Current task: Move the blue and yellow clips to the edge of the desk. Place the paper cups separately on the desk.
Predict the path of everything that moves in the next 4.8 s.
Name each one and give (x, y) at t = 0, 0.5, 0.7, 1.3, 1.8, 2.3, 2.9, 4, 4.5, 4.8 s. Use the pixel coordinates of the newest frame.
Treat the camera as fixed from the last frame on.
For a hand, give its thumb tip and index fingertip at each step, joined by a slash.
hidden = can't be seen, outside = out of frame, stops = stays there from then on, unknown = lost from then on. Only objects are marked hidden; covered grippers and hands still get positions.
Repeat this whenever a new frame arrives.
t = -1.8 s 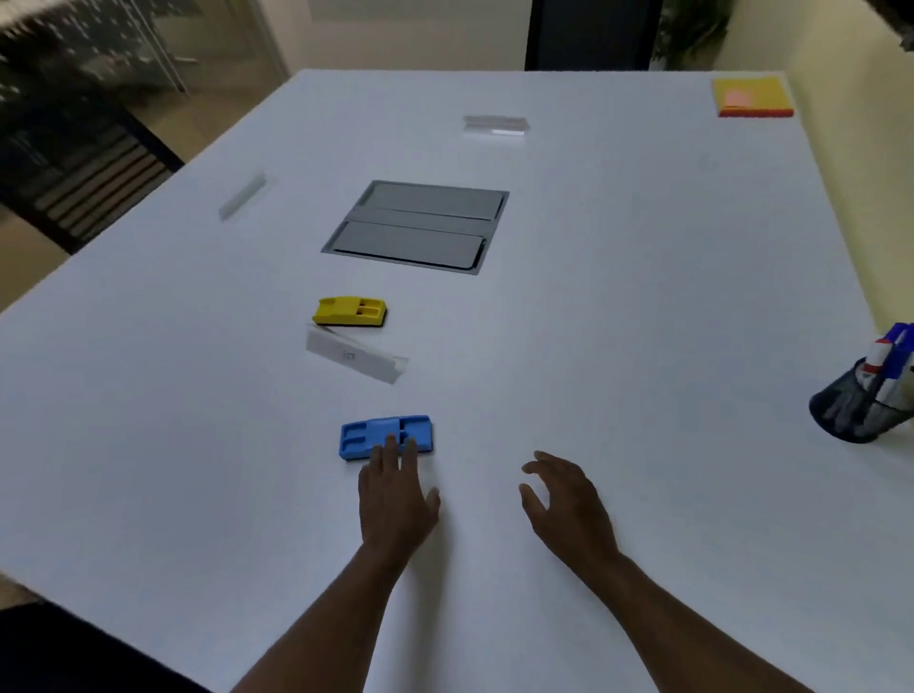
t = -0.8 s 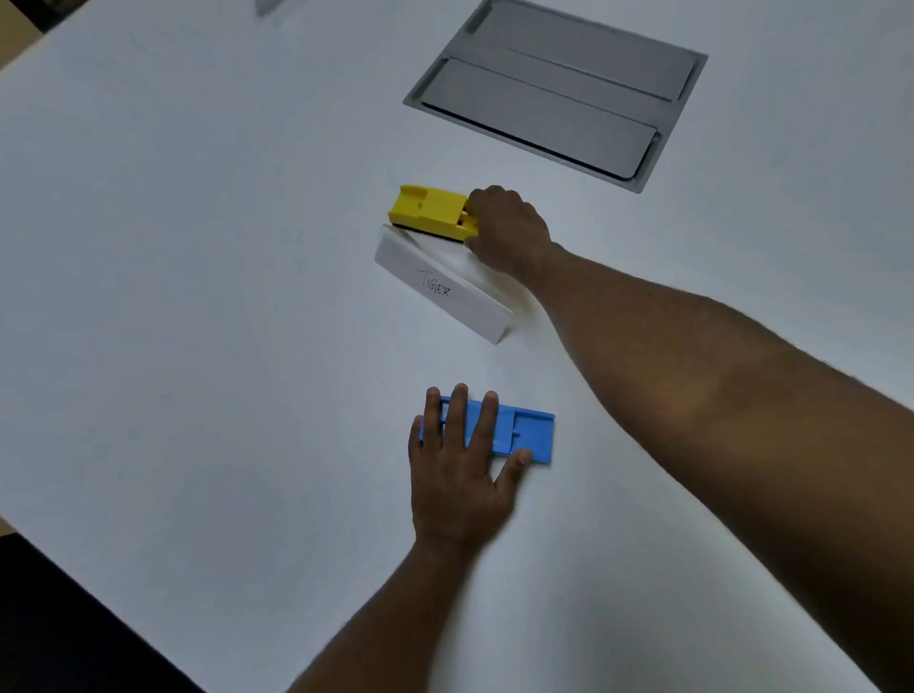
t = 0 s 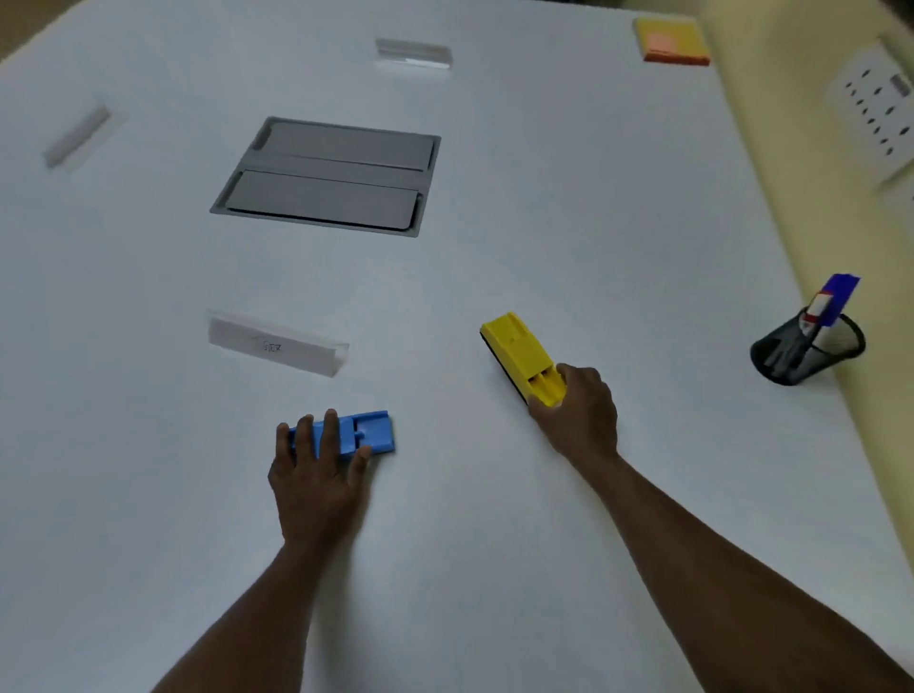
blue plastic clip (board eraser): (344, 434) (437, 448) (555, 467) (742, 480) (779, 473) (785, 468) stops
yellow plastic clip (board eraser): (523, 360) (729, 464) (807, 469) (840, 471) stops
white paper cup: hidden hidden hidden hidden hidden hidden hidden (654, 673) (535, 641) (493, 608)
white paper cup: hidden hidden hidden hidden hidden hidden hidden (635, 655) (519, 624) (482, 599)
white paper cup: hidden outside outside outside outside outside outside outside (519, 659) (478, 627)
left hand: (364, 451)/(330, 421) (428, 484)/(403, 452) (560, 510)/(528, 480) (764, 512)/(712, 475) (834, 495)/(754, 446) (732, 517)/(709, 484) (665, 645)/(662, 579) outside/(624, 627) (566, 666)/(493, 578) (514, 643)/(458, 558)
right hand: (536, 406)/(562, 377) (735, 520)/(774, 505) (813, 527)/(857, 527) (864, 521)/(904, 519) (889, 511)/outside (877, 629)/outside (898, 680)/outside outside/(648, 674) (563, 640)/(550, 621) (525, 604)/(517, 592)

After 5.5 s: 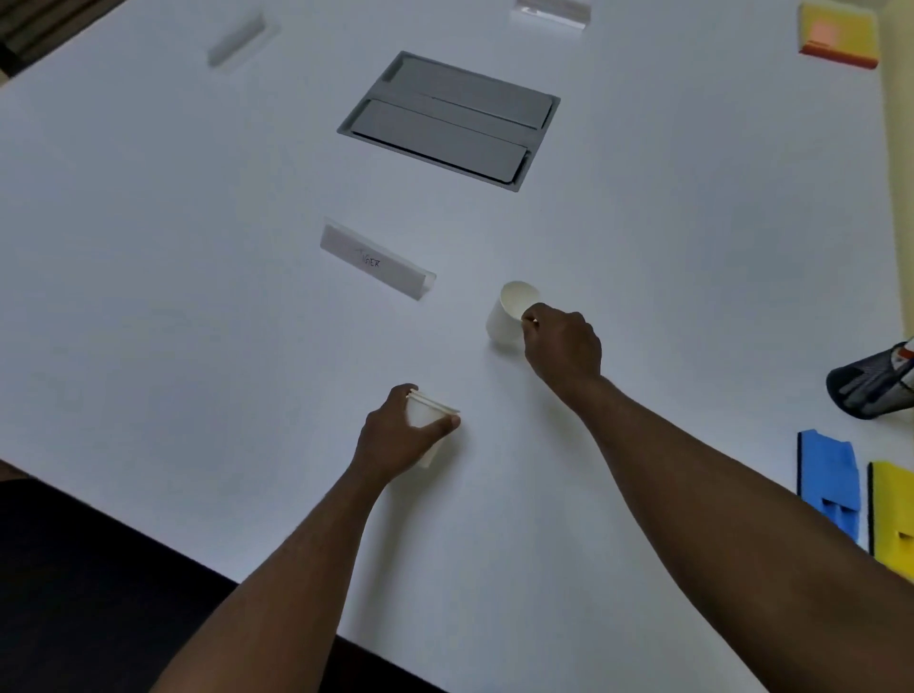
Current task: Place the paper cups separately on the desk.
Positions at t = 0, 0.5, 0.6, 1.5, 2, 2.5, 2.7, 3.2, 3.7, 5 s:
white paper cup: (434, 400) (427, 393) (426, 394) hidden hidden hidden hidden outside outside outside
white paper cup: (427, 427) (422, 421) (422, 422) outside hidden hidden hidden outside outside outside
left hand: (458, 414)/(416, 385) (451, 405)/(409, 385) (450, 404)/(412, 388) outside unknown
right hand: (532, 321)/(535, 326) (517, 313)/(519, 303) (514, 319)/(522, 303) outside unknown

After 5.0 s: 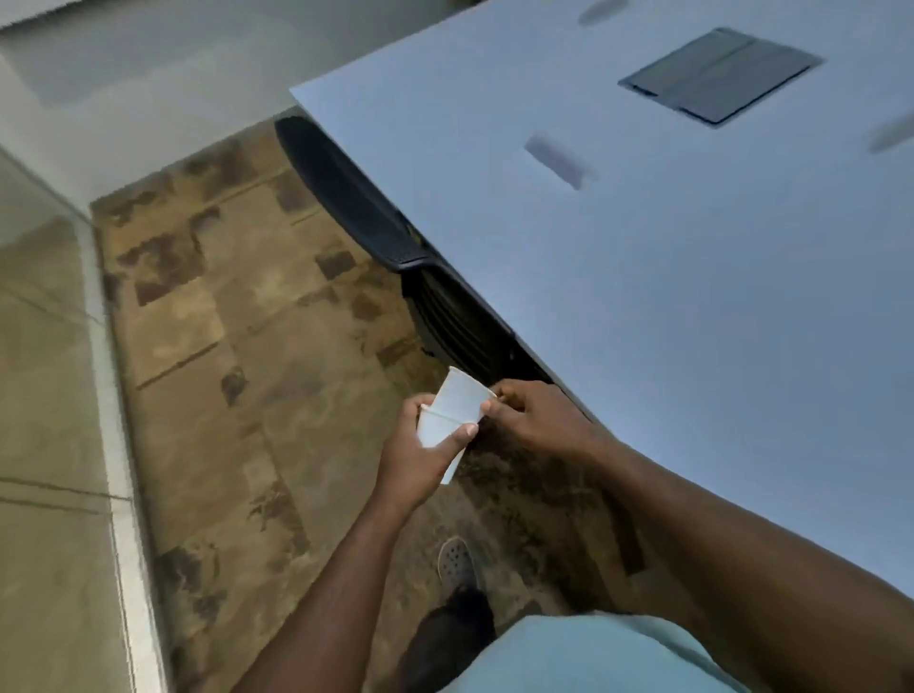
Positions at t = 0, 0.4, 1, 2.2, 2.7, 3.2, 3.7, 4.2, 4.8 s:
white paper cup: (461, 397) (570, 307) (664, 187) (637, 195) stops
white paper cup: (443, 440) (537, 335) (594, 236) (562, 141) outside (68, 59) (114, 134) (136, 99) (221, 21)
left hand: (474, 425)/(439, 403) (572, 322)/(547, 302) (625, 225)/(589, 219) (590, 123)/(567, 122) outside (86, 56)/(64, 43) (127, 136)/(109, 126) (146, 103)/(140, 101) (224, 27)/(226, 23)
right hand: (484, 399)/(483, 409) (590, 305)/(586, 311) (683, 188)/(685, 187) (590, 135)/(584, 129) outside (76, 36)/(72, 32) (124, 120)/(123, 123) (141, 92)/(145, 94) (226, 19)/(232, 23)

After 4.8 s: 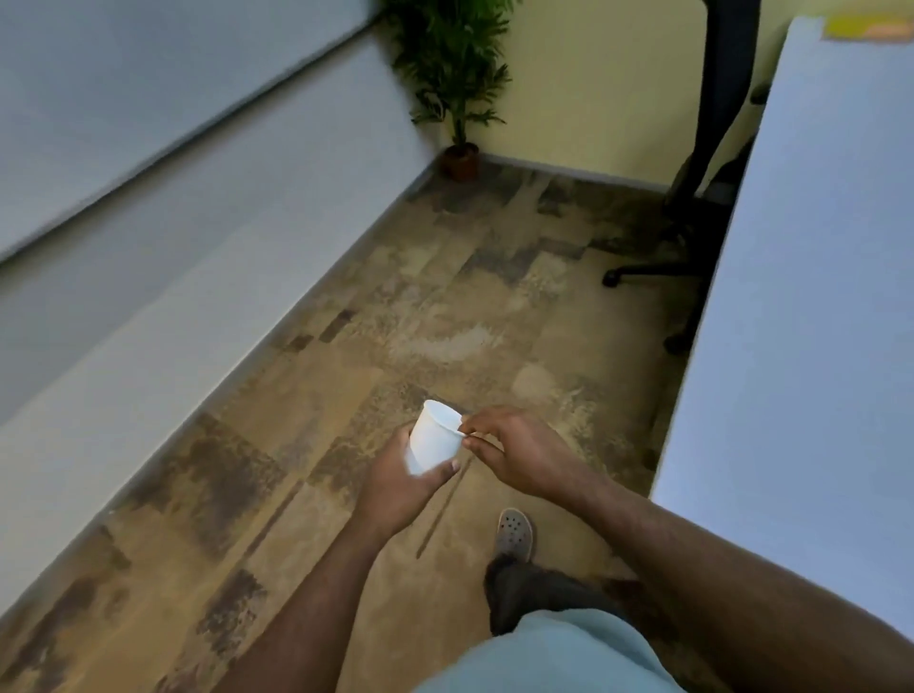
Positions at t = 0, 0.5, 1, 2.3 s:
white paper cup: (434, 437) (516, 243) (651, 139) outside
left hand: (459, 458)/(429, 429) (529, 257)/(519, 235) (645, 155)/(663, 129) (814, 196)/(845, 191)
right hand: (468, 441)/(462, 430) (542, 240)/(540, 239) (662, 148)/(663, 153) outside

